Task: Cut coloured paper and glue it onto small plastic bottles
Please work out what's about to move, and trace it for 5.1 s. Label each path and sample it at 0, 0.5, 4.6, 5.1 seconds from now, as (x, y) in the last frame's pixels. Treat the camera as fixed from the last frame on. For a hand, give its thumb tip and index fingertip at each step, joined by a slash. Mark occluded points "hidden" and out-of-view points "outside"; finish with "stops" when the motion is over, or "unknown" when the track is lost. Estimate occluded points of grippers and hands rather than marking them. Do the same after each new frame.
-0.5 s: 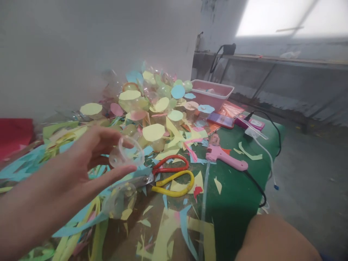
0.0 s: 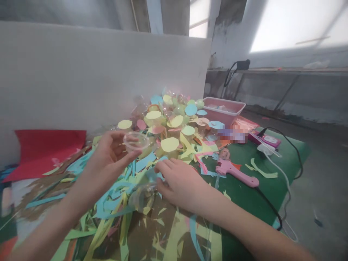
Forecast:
small clear plastic bottle: (136, 144) (139, 169) (145, 202) (145, 202)
left hand: (142, 149)/(133, 139) (139, 172)/(134, 162) unknown
right hand: (158, 181)/(157, 180) (149, 192)/(150, 187) (158, 185)/(155, 188) (152, 193)/(145, 186)

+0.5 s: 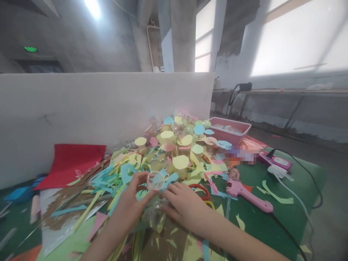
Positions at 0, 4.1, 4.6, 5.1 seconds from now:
small clear plastic bottle: (156, 182) (161, 215) (161, 215) hidden
right hand: (163, 206)/(163, 202) (172, 200)/(169, 203) (168, 207)/(162, 199) (169, 198)/(177, 162)

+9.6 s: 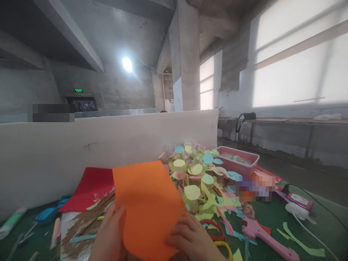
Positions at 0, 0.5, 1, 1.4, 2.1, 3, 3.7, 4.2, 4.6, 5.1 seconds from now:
orange paper sheet: (150, 207) (151, 193) (153, 195) (157, 195) (161, 202) (163, 204) (165, 205) (164, 207) (161, 212) (163, 213)
right hand: (170, 249)/(167, 241) (185, 220)/(181, 224) (188, 209)/(184, 211) (191, 211)/(188, 197) (187, 210)/(182, 221) (186, 210)/(178, 214) (186, 210)/(178, 216) (184, 213)/(176, 219) (181, 216)/(181, 228) (182, 215)/(177, 221)

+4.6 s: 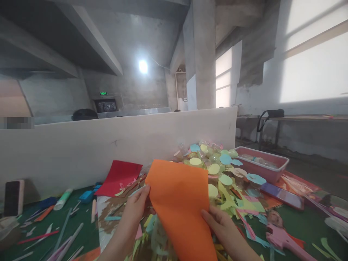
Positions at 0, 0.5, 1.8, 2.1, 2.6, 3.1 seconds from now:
left hand: (155, 184)/(158, 188) (154, 185)/(153, 182) (155, 183)/(156, 184) (152, 182)/(155, 183) (152, 183)/(157, 183) (157, 186)/(158, 191)
right hand: (201, 209)/(199, 220) (201, 208)/(196, 214) (204, 205)/(199, 212) (204, 206)/(198, 212) (203, 207)/(199, 215) (205, 206)/(200, 214)

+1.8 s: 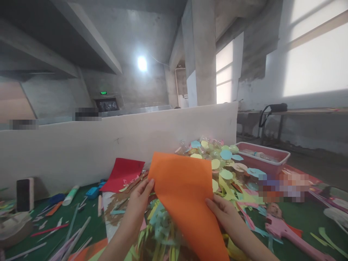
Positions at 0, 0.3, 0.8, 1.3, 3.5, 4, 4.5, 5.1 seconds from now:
orange paper sheet: (186, 196) (186, 195) (185, 197) (186, 197) (231, 189) (188, 166) (169, 162) (161, 159)
left hand: (156, 178)/(158, 179) (154, 177)/(157, 178) (154, 178)/(158, 179) (158, 181)/(159, 186) (188, 199)/(187, 209) (163, 181)/(160, 187) (148, 177)/(144, 178) (136, 169)/(135, 172)

